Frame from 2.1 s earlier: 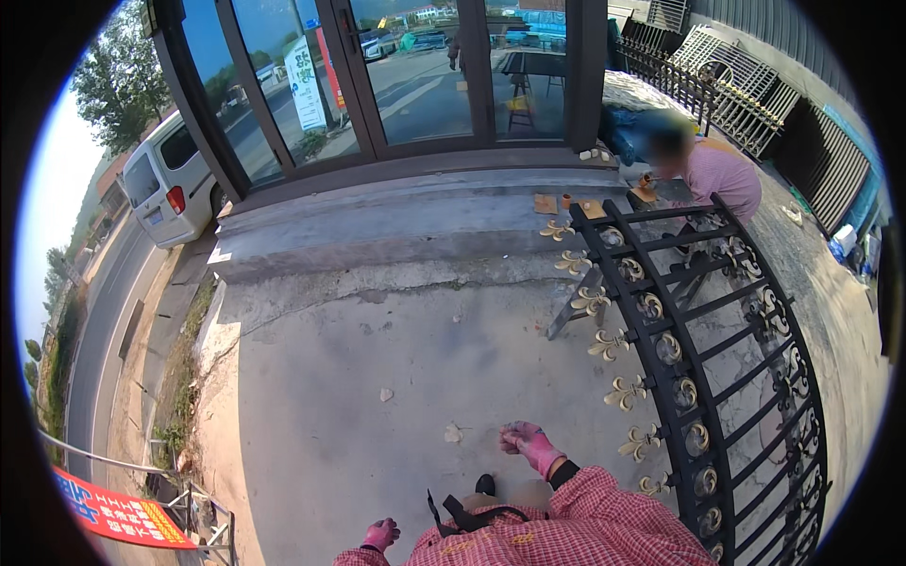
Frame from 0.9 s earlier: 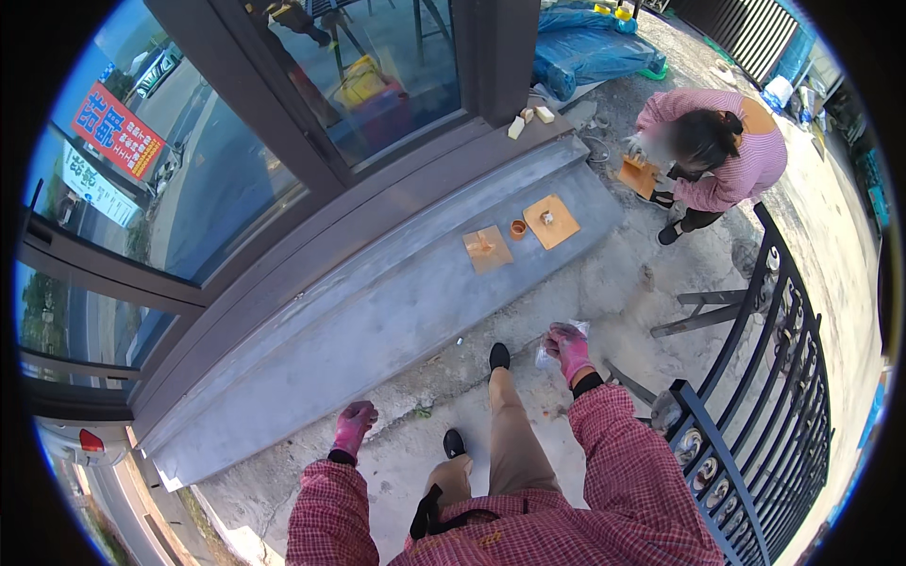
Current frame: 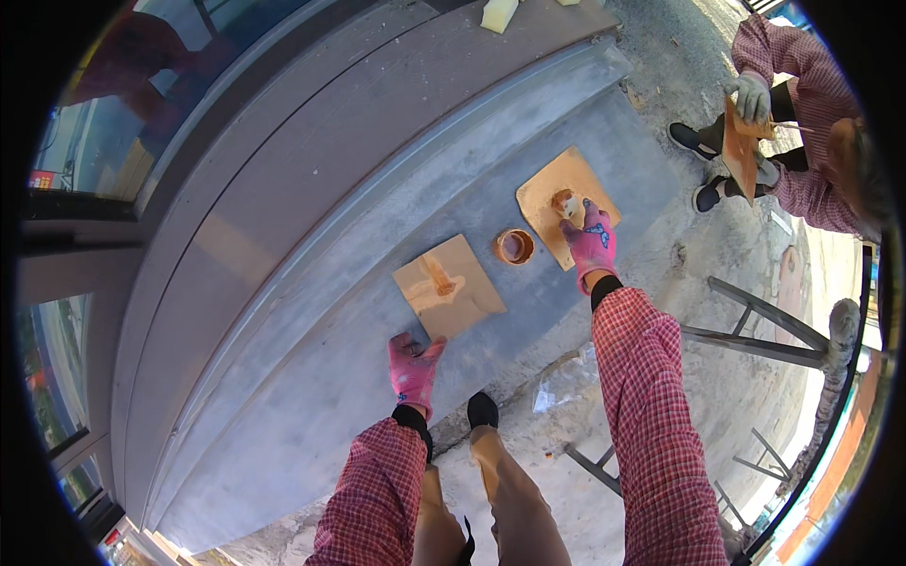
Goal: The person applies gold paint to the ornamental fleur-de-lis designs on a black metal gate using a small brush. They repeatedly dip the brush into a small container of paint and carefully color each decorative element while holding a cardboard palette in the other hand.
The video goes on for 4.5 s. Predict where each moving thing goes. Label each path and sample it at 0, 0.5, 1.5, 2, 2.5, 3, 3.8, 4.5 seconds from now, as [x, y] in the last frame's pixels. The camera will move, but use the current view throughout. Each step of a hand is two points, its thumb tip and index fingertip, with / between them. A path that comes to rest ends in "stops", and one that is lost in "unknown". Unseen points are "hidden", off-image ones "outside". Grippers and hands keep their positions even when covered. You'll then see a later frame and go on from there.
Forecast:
paint-smeared brown cardboard palette: [447, 289] [446, 290] outside hidden hidden hidden hidden hidden
small paint-stained sponge: [568, 205] [579, 239] outside hidden hidden hidden outside outside
left hand: [442, 342]/[409, 336] [444, 336]/[424, 334] outside/[436, 510] unknown
right hand: [568, 225]/[588, 206] [591, 251]/[582, 248] outside/[633, 542] unknown

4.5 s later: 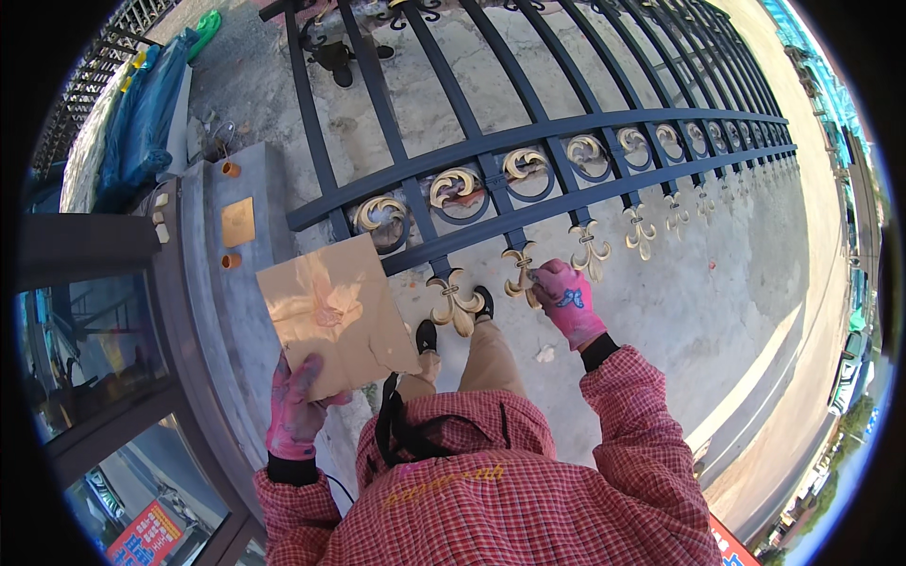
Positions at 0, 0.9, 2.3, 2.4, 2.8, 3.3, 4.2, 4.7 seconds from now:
paint-smeared brown cardboard palette: [337, 316] [334, 323] [448, 301] [449, 306] [461, 308] [462, 314] [523, 310] [576, 288]
small paint-stained sponge: [535, 282] [523, 260] [568, 261] [584, 240] [596, 251] [624, 238] [632, 262] [603, 286]
left hand: [311, 358]/[312, 333] [311, 364]/[315, 343] [427, 345]/[418, 323] [429, 349]/[419, 326] [438, 348]/[428, 320] [437, 352]/[428, 326] [497, 342]/[489, 313] [552, 323]/[544, 293]
right hand: [545, 281]/[540, 272] [530, 266]/[533, 254] [573, 268]/[573, 262] [578, 261]/[576, 254] [595, 255]/[596, 251] [616, 246]/[614, 243] [635, 278]/[637, 261] [619, 295]/[615, 271]

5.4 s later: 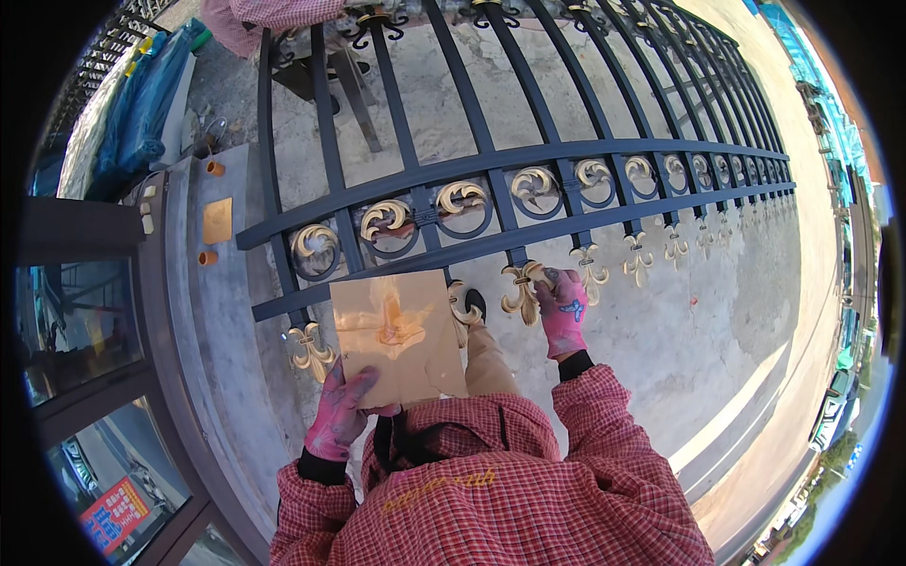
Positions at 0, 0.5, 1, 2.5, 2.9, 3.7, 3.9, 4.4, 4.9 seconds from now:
paint-smeared brown cardboard palette: [398, 338] [392, 337] [385, 340] [431, 322] [453, 315] [482, 290] [479, 293] [471, 296] [471, 292]
small paint-stained sponge: [538, 275] [552, 273] [527, 279] [571, 285] [607, 281] [596, 279] [588, 278] [592, 260] [585, 260]
left hand: [372, 371]/[371, 345] [363, 369]/[364, 346] [357, 374]/[359, 349] [402, 353]/[401, 332] [423, 345]/[418, 321] [461, 321]/[450, 305] [456, 324]/[448, 307] [445, 325]/[437, 303] [444, 318]/[436, 303]
right hand: [539, 286]/[543, 274] [542, 283]/[548, 271] [526, 287]/[533, 278] [583, 289]/[584, 284] [603, 291]/[603, 286] [606, 281]/[602, 273] [599, 278]/[596, 270] [600, 264]/[599, 255] [583, 267]/[584, 262]

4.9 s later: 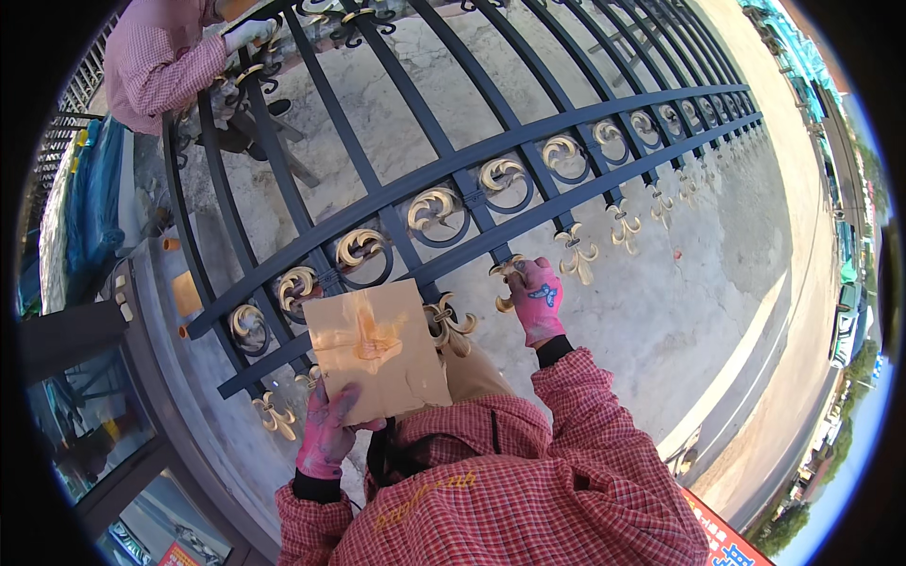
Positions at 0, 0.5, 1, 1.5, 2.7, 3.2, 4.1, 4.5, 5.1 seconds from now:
paint-smeared brown cardboard palette: [377, 351] [375, 359] [348, 360] [545, 306] [487, 304] [484, 301] [484, 310] [489, 308] [488, 316]
small paint-stained sponge: [514, 269] [527, 289] [560, 302] [617, 258] [576, 269] [568, 266] [606, 236] [585, 271] [583, 229]
left hand: [350, 386]/[349, 366] [349, 396]/[349, 375] [339, 407]/[330, 385] [532, 347]/[515, 318] [473, 341]/[456, 320] [472, 341]/[456, 321] [472, 350]/[455, 334] [479, 346]/[463, 329] [476, 357]/[459, 338]
right hand: [512, 278]/[513, 271] [529, 298]/[529, 290] [558, 309]/[553, 298] [621, 271]/[619, 246] [578, 282]/[574, 273] [571, 278]/[568, 272] [604, 250]/[602, 243] [591, 277]/[587, 266] [580, 237]/[579, 228]

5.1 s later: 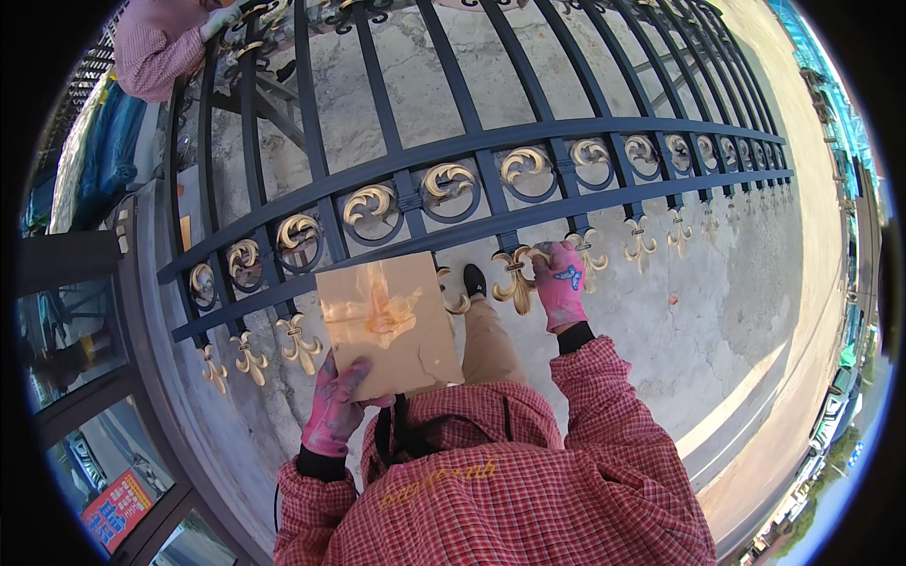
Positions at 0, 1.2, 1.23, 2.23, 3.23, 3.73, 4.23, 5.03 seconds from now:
paint-smeared brown cardboard palette: [388, 325] [374, 331] [376, 332] [450, 341] [482, 296] [465, 298] [456, 303] [457, 308]
small paint-stained sponge: [538, 255] [517, 262] [532, 262] [568, 302] [586, 300] [606, 281] [610, 257] [598, 247]
left hand: [358, 363]/[360, 340] [344, 367]/[349, 346] [345, 367]/[350, 346] [417, 376]/[422, 343] [461, 333]/[449, 311] [441, 335]/[433, 315] [430, 339]/[426, 318] [434, 345]/[426, 323]
right hand: [532, 262]/[534, 253] [516, 270]/[520, 261] [524, 269]/[528, 260] [560, 321]/[568, 295] [585, 306]/[581, 294] [604, 291]/[601, 282] [607, 269]/[602, 259] [588, 259]/[588, 248]

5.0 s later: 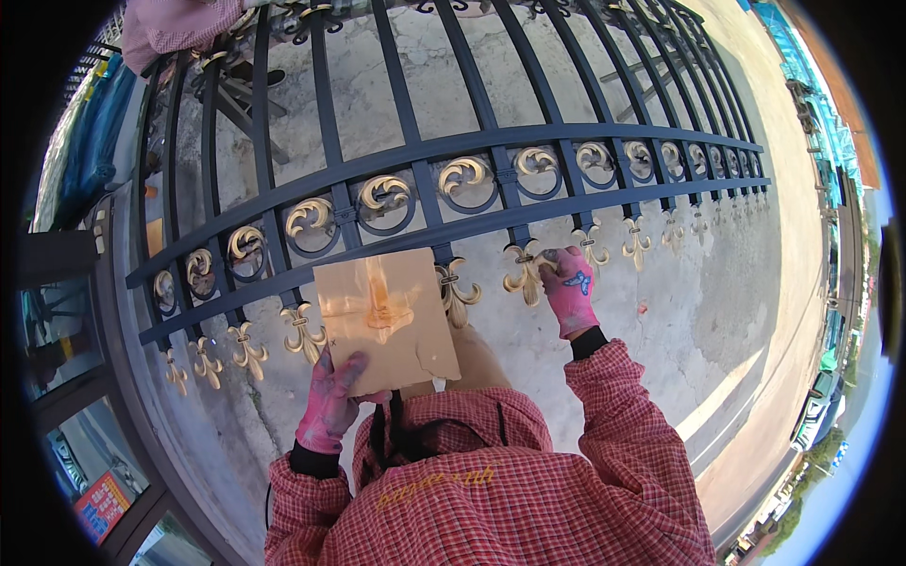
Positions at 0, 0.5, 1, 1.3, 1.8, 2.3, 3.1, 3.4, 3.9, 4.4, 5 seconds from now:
paint-smeared brown cardboard palette: [385, 321] [385, 322] [386, 318] [384, 318] [389, 314] [397, 314] [512, 328] [558, 305] [515, 285] [503, 284] [484, 284]
small paint-stained sponge: [546, 259] [545, 255] [519, 255] [534, 259] [547, 251] [560, 270] [536, 324] [606, 286] [599, 302] [575, 263] [568, 270]
left hand: [357, 357]/[358, 335] [357, 356]/[357, 335] [357, 354]/[358, 333] [354, 352]/[353, 333] [358, 345]/[359, 324] [364, 345]/[366, 325] [485, 352]/[481, 328] [535, 329]/[526, 308] [503, 314]/[485, 297] [484, 315]/[474, 300] [464, 317]/[454, 299]
right hand: [535, 271]/[535, 260] [535, 261]/[540, 252] [516, 258]/[521, 252] [531, 262]/[537, 255] [534, 259]/[538, 248] [551, 280]/[550, 271] [550, 336]/[552, 312] [609, 298]/[611, 280] [595, 297]/[594, 287] [582, 277]/[580, 262] [577, 283]/[573, 274]

